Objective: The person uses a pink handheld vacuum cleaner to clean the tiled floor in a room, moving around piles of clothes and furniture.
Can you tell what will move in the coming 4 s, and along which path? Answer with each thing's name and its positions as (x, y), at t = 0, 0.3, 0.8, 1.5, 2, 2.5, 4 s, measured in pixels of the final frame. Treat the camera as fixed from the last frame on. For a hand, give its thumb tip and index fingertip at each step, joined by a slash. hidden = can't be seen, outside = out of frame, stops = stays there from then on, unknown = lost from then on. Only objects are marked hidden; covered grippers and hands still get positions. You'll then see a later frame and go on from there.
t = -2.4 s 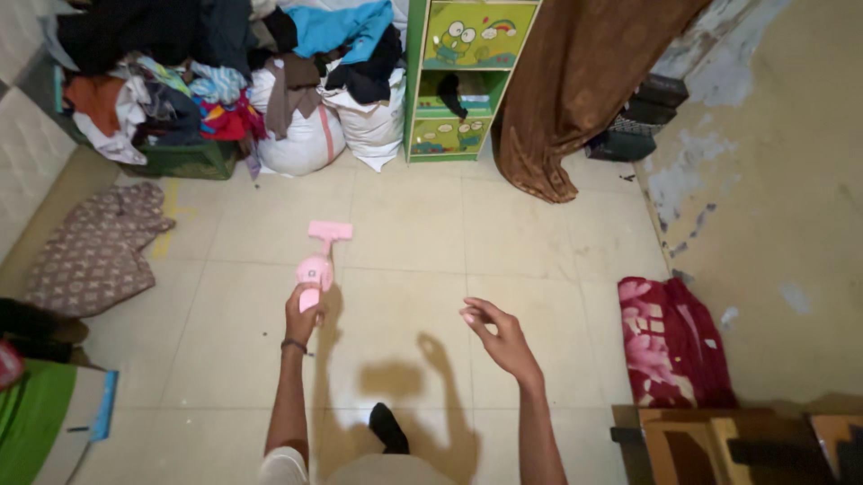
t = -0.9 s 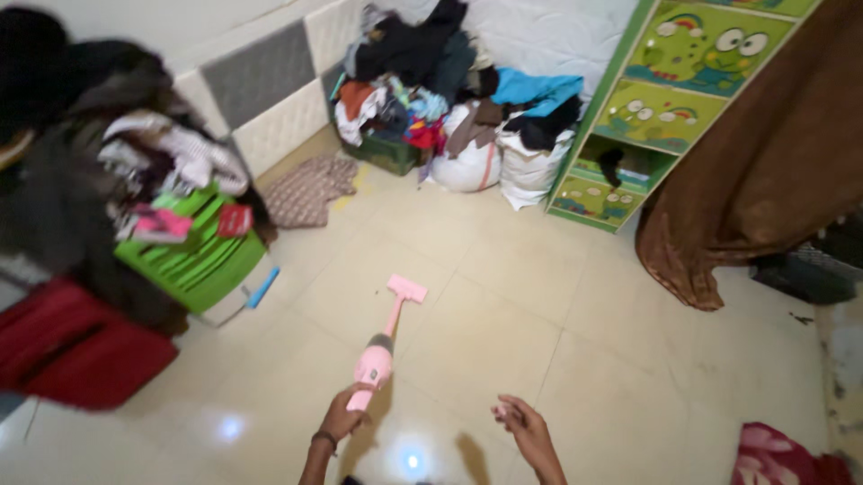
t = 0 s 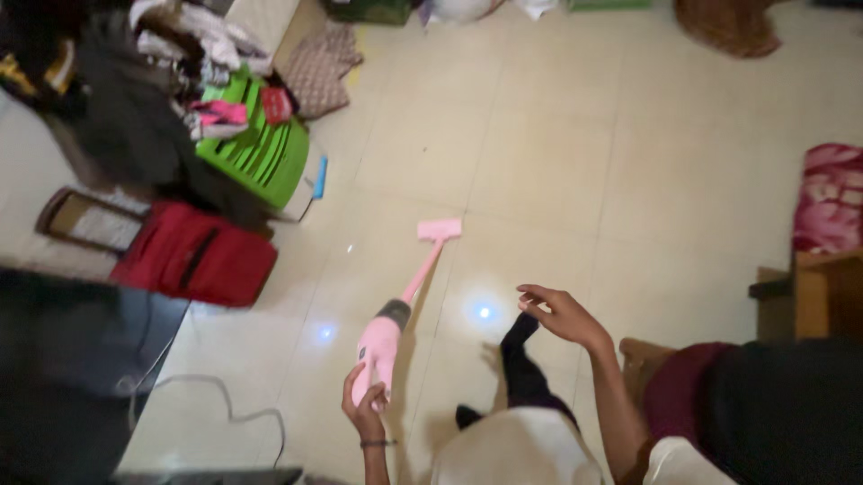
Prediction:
pink handheld vacuum cleaner: (394, 315) (420, 302) (382, 259) (389, 243) (425, 206) (429, 207) (370, 326)
left hand: (379, 385)/(365, 364) (426, 364)/(413, 353) (367, 301)/(362, 292) (369, 284)/(358, 264) (414, 247)/(405, 222) (425, 251)/(422, 220) (354, 384)/(346, 349)
right hand: (523, 306)/(520, 292) (517, 310)/(517, 296) (522, 311)/(526, 300) (495, 318)/(498, 302) (462, 281)/(467, 268) (457, 278)/(467, 269) (515, 443)/(524, 426)

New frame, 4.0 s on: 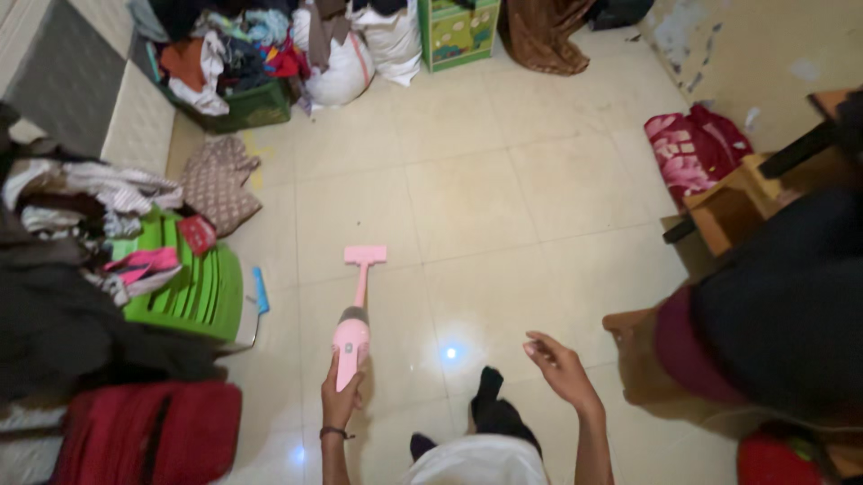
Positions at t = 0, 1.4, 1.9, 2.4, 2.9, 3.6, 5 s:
pink handheld vacuum cleaner: (355, 317) (363, 174) (395, 129) (402, 88) (370, 101) (359, 147) (324, 238)
left hand: (360, 375)/(338, 348) (362, 203)/(345, 192) (409, 163)/(388, 151) (405, 114)/(393, 101) (379, 131)/(364, 118) (385, 187)/(365, 170) (348, 276)/(324, 263)
right hand: (528, 348)/(527, 334) (505, 236)/(508, 229) (519, 201)/(525, 198) (487, 128)/(491, 126) (469, 110)/(470, 107) (477, 143)/(477, 141) (444, 252)/(441, 240)

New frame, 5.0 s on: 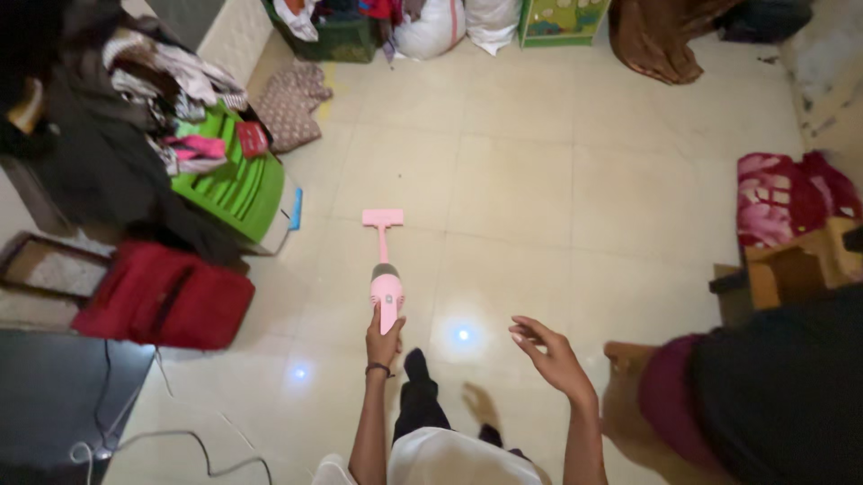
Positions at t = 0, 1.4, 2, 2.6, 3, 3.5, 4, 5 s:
pink handheld vacuum cleaner: (386, 273) (392, 304) (389, 225) (398, 176) (422, 142) (445, 108) (427, 133) (419, 231)
left hand: (402, 321)/(381, 299) (409, 352)/(383, 336) (395, 266)/(374, 248) (388, 213)/(375, 195) (416, 175)/(404, 160) (445, 139)/(432, 126) (428, 165)/(412, 153) (423, 280)/(407, 258)
right hand: (516, 337)/(514, 319) (525, 339)/(523, 323) (518, 266)/(518, 257) (535, 201)/(532, 193) (595, 192)/(596, 188) (559, 117)/(560, 117) (567, 121)/(564, 120) (551, 272)/(552, 264)

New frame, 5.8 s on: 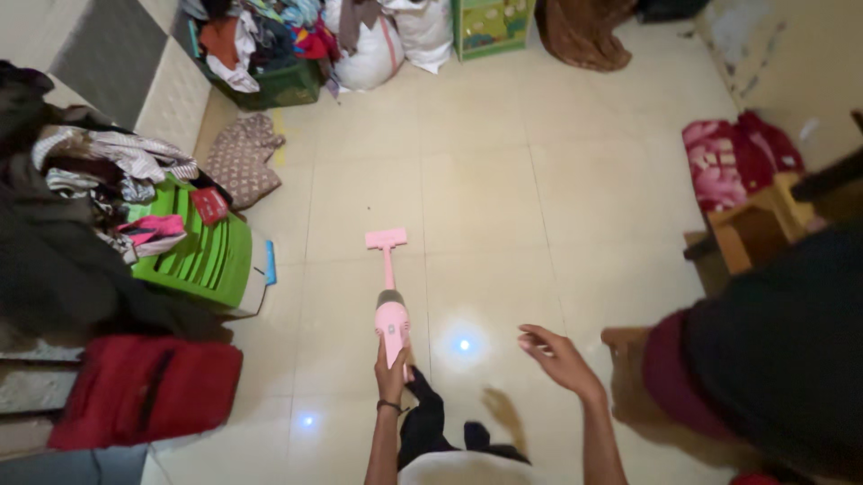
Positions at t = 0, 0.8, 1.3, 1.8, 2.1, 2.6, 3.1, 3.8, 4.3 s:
pink handheld vacuum cleaner: (390, 299) (384, 350) (378, 327) (423, 281) (456, 234) (529, 214) (557, 170) (601, 41) (595, 69)
left hand: (405, 348)/(385, 330) (364, 392)/(372, 397) (344, 355)/(362, 362) (382, 305)/(400, 309) (429, 267)/(442, 267) (418, 217)/(434, 224) (420, 169)/(425, 174) (497, 53)/(495, 57) (507, 62)/(507, 63)
right hand: (523, 343)/(521, 328) (426, 389)/(423, 373) (354, 381)/(359, 359) (391, 313)/(405, 300) (434, 268)/(452, 254) (520, 249)/(542, 236) (560, 213)/(573, 201) (606, 65)/(612, 60) (600, 97)/(607, 91)

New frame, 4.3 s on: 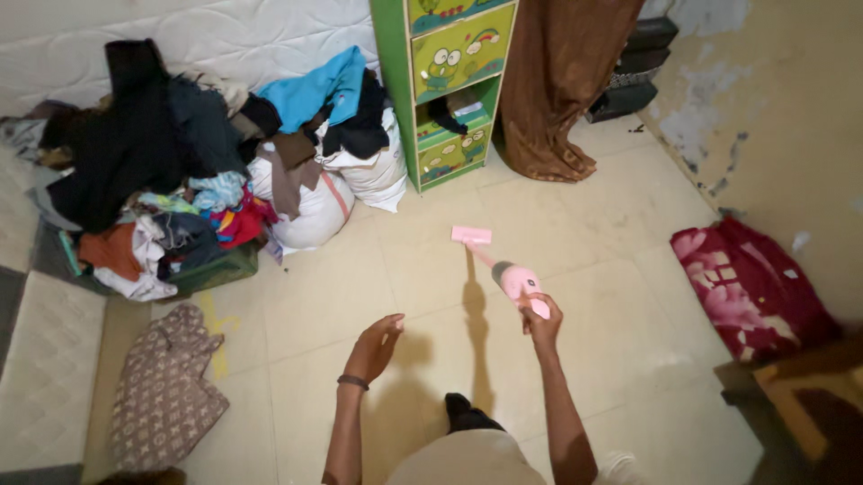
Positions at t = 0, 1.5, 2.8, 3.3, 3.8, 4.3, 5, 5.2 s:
pink handheld vacuum cleaner: (506, 272) outside outside (517, 376) (505, 252) (518, 293) (516, 282) (503, 319)
left hand: (400, 326)/(401, 317) outside outside (371, 455)/(370, 441) (387, 326)/(384, 312) (384, 341)/(383, 331) (367, 378)/(365, 367) (371, 383)/(369, 370)
right hand: (522, 307)/(527, 298) outside outside (538, 442)/(544, 426) (517, 285)/(528, 276) (535, 340)/(544, 328) (530, 312)/(541, 301) (534, 356)/(541, 342)

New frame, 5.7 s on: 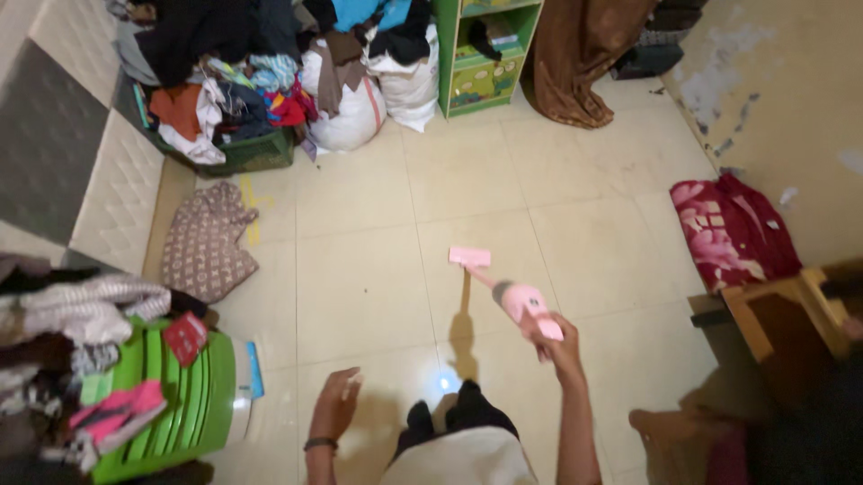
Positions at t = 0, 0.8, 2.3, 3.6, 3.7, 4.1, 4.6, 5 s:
pink handheld vacuum cleaner: (507, 292) (484, 419) (495, 385) (500, 211) (501, 216) (503, 175) (504, 121) (519, 135)
left hand: (355, 376)/(353, 366) (375, 481)/(373, 464) outside (446, 240)/(444, 232) (437, 246)/(434, 238) (392, 238)/(384, 228) (449, 151)/(443, 137) (438, 166)/(431, 155)
right hand: (530, 334)/(536, 321) outside/(517, 469) (504, 437)/(510, 419) (499, 250)/(505, 238) (501, 259)/(505, 246) (504, 218)/(506, 207) (509, 154)/(510, 144) (535, 167)/(538, 156)

